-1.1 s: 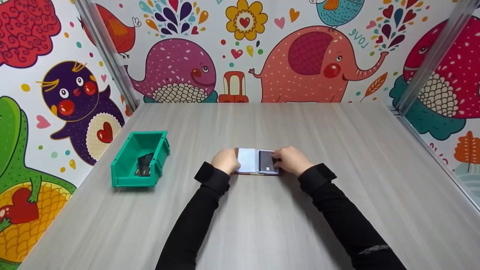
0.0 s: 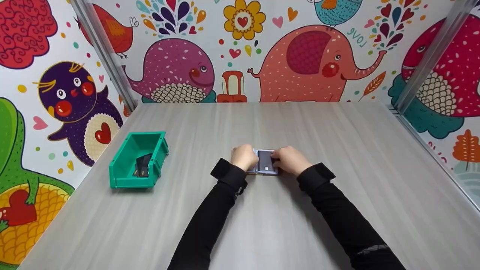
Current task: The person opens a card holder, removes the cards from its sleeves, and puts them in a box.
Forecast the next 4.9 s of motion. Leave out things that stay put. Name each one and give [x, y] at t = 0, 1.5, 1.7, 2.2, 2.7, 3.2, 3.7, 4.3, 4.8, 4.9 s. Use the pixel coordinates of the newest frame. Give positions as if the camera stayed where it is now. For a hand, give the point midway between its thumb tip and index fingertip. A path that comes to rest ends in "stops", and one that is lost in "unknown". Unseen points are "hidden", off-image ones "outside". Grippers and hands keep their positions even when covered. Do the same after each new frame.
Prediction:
black chip card: [267, 162] [267, 162] [266, 162] [266, 162] [264, 162] [258, 160] [255, 160] [251, 160] stops
left hand: [253, 163] [256, 165] [256, 164] [257, 164] [255, 164] [250, 163] [245, 162] stops

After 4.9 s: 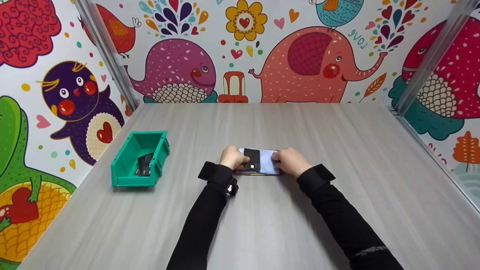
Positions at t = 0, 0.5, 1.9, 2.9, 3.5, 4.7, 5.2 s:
black chip card: [251, 160] [241, 156] [146, 137] [145, 154] [144, 164] stops
left hand: [245, 162] [234, 159] [137, 141] [136, 155] [132, 153] [187, 139] [226, 153]

